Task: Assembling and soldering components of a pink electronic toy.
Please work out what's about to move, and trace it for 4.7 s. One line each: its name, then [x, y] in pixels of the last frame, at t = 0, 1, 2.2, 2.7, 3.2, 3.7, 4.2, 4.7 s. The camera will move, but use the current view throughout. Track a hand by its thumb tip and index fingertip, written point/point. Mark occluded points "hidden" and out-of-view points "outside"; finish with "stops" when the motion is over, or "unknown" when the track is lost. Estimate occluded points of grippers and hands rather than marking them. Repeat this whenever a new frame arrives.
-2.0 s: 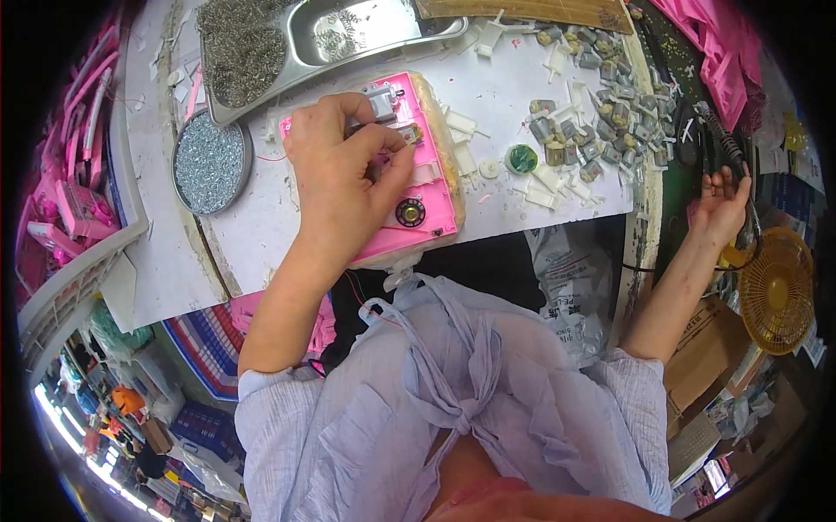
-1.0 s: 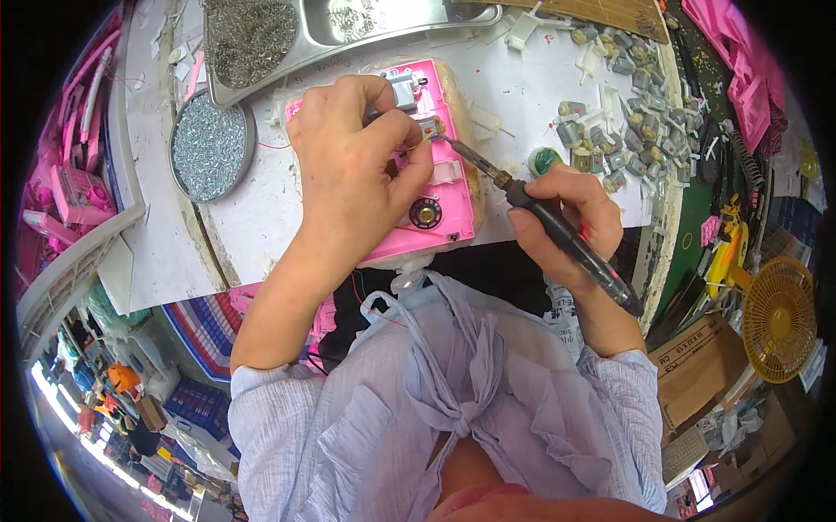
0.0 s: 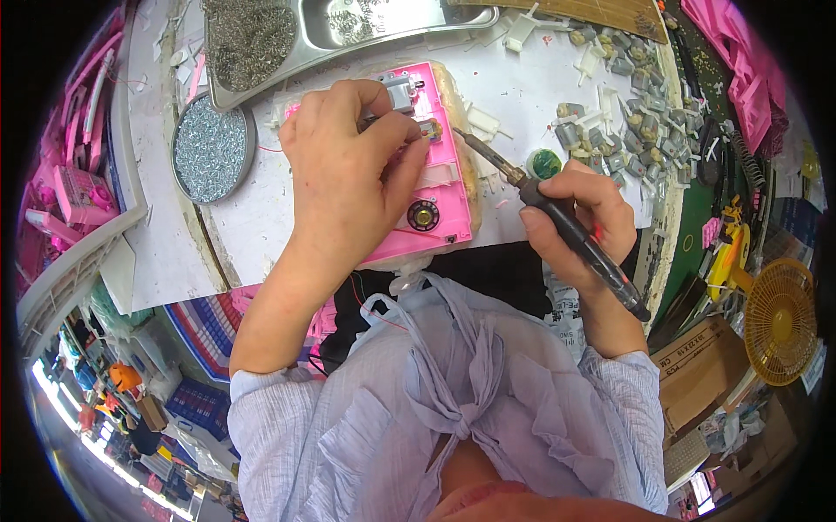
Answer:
black soldering iron: [562, 222] [545, 213] [564, 195] [563, 196] [551, 190] [536, 193] [425, 88] [431, 91]
left hand: [412, 146]/[404, 135] [419, 139]/[411, 135] [320, 166]/[310, 149] [294, 165]/[289, 153] [304, 179]/[301, 163] [350, 170]/[361, 148] [367, 123]/[365, 116] [361, 119]/[363, 112]
right hand: [516, 211]/[543, 183] [503, 201]/[525, 178] [523, 191]/[552, 159] [519, 188]/[549, 157] [506, 182]/[533, 150] [493, 183]/[511, 145] [365, 118]/[362, 36] [374, 105]/[373, 36]

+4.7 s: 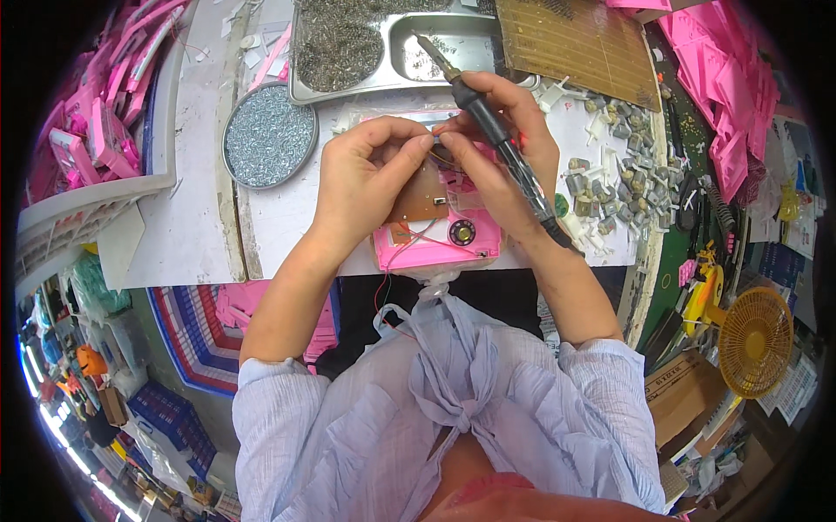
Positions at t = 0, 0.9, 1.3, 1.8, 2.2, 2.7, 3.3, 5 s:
black soldering iron: [494, 133] [547, 190] [539, 222] [525, 217] [535, 223] [527, 218] [529, 210] [590, 226]
left hand: [426, 144]/[425, 139] [425, 162]/[416, 157] [420, 159]/[412, 155] [418, 155]/[409, 153] [415, 155]/[409, 153] [425, 160]/[413, 156] [425, 159]/[413, 156] [446, 223]/[459, 213]
right hand: [446, 134]/[461, 81] [495, 181]/[516, 145] [505, 220]/[523, 193] [487, 210]/[499, 192] [499, 213]/[527, 198] [491, 209]/[513, 201] [494, 205]/[516, 189] [560, 218]/[594, 210]

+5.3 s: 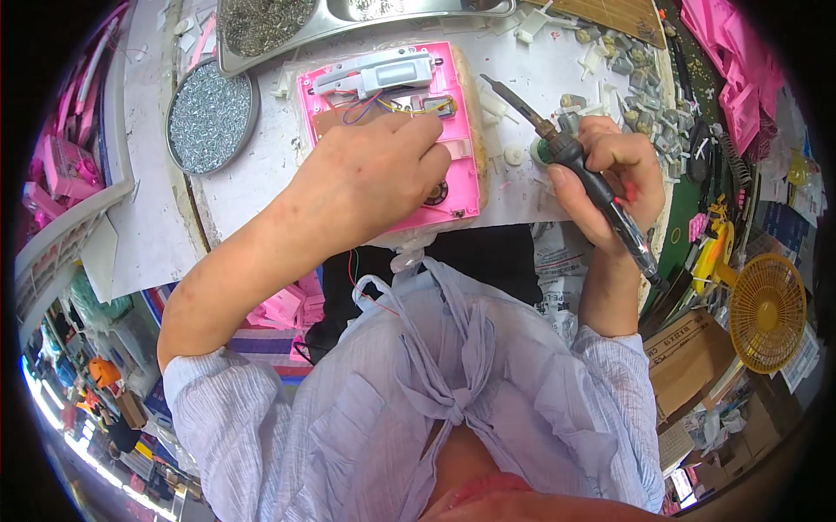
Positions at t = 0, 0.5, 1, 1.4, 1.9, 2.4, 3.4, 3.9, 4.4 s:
black soldering iron: [588, 177] [480, 109] [590, 193] [555, 229] [544, 223] [561, 226] [572, 225] [561, 228] [554, 225]
left hand: [416, 176]/[429, 161] [415, 144]/[414, 139] [417, 171]/[419, 157] [417, 179]/[419, 168] [417, 179]/[425, 167] [416, 179]/[424, 167] [419, 178]/[419, 169] [420, 184]/[427, 173] [420, 184]/[426, 174]
right hand: [545, 170]/[589, 156] [444, 137]/[456, 70] [557, 198]/[580, 161] [529, 232]/[534, 207] [528, 228]/[532, 200] [540, 228]/[546, 200] [547, 228]/[556, 200] [534, 233]/[541, 206] [527, 224]/[530, 200]

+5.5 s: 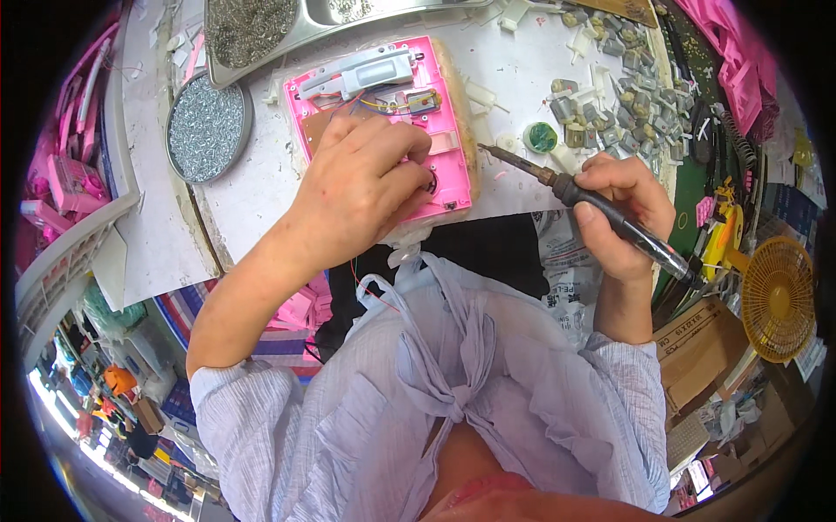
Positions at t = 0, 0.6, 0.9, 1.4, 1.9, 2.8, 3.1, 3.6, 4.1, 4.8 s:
black soldering iron: [594, 206] [780, 244] [771, 216] [751, 175] stops
left hand: [416, 199]/[423, 179] [357, 207]/[350, 196] [346, 211]/[341, 207] [377, 205]/[387, 178] [392, 199]/[403, 168] [394, 110]/[402, 89] [402, 112]/[404, 97] [409, 104]/[406, 93] [409, 105]/[406, 94] [396, 109]/[401, 92]
right hand: [575, 204]/[584, 174] [775, 228]/[778, 224] [781, 212]/[779, 212] [725, 183]/[721, 162] [435, 100]/[460, 95] [440, 127]/[447, 121] [442, 108]/[459, 106] [453, 103]/[462, 96] [449, 100]/[464, 100] [431, 100]/[450, 102]

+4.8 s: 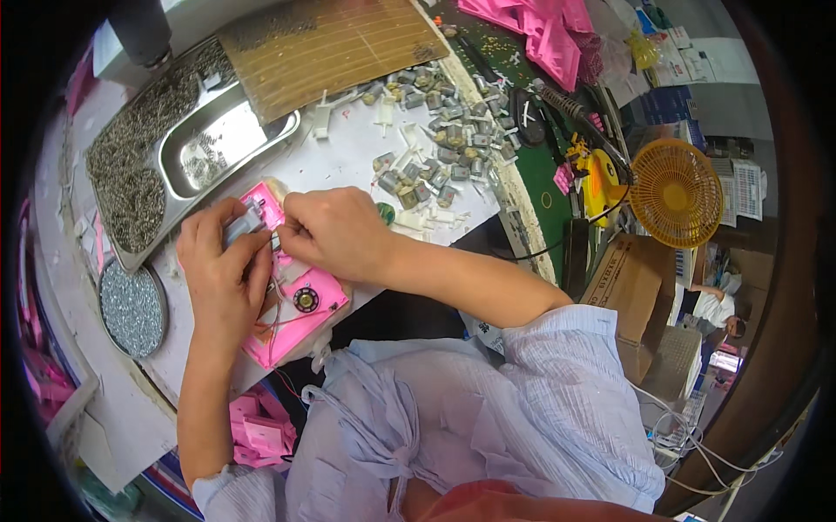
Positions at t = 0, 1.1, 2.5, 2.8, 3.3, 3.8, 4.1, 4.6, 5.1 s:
pink plastic toy back cover: hidden [492, 13] [258, 277] [257, 279] [259, 278] [260, 271] [256, 272] [257, 271] [251, 285]
left hand: [262, 251]/[259, 236] [244, 214]/[245, 173] [253, 309]/[197, 271] [257, 330]/[206, 301] [256, 329]/[216, 298] [288, 330]/[266, 283] [295, 326]/[272, 279] [296, 317]/[275, 274] [146, 313]/[142, 317]
right hand: [284, 230]/[299, 225] [587, 7]/outside [320, 264]/[286, 227] [317, 282]/[273, 246] [319, 286]/[277, 246] [290, 211]/[295, 206] [285, 213]/[292, 209] [291, 205]/[296, 197] [142, 284]/[140, 278]

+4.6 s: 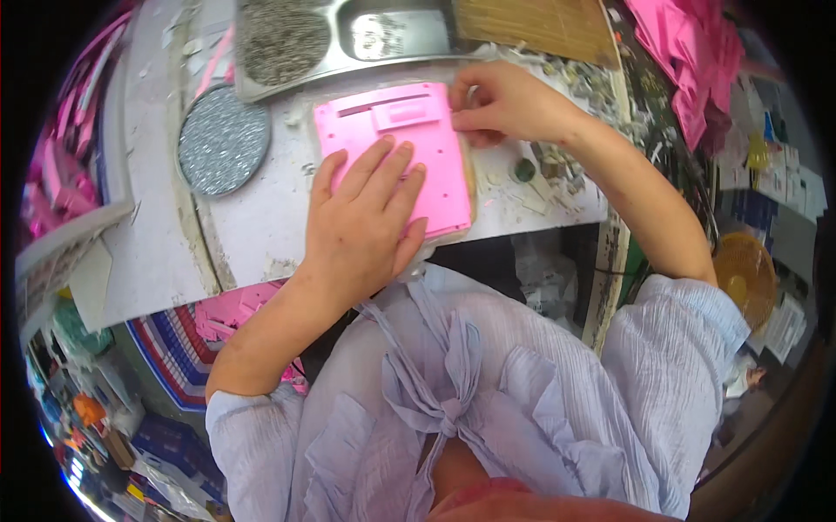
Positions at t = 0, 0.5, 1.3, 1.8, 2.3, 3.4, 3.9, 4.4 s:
left hand: [412, 221]/[417, 171] [233, 151]/[225, 154] [329, 139]/[324, 137] [307, 146]/[305, 133] [210, 142]/[207, 145] [443, 201]/[441, 194] [437, 205]/[443, 195] [391, 213]/[366, 217]
right hand: [456, 120]/[463, 116] [244, 121]/[243, 115] [434, 83]/[434, 77] [289, 88]/[292, 80] [202, 111]/[207, 104] [462, 168]/[461, 155] [492, 66]/[480, 36] outside

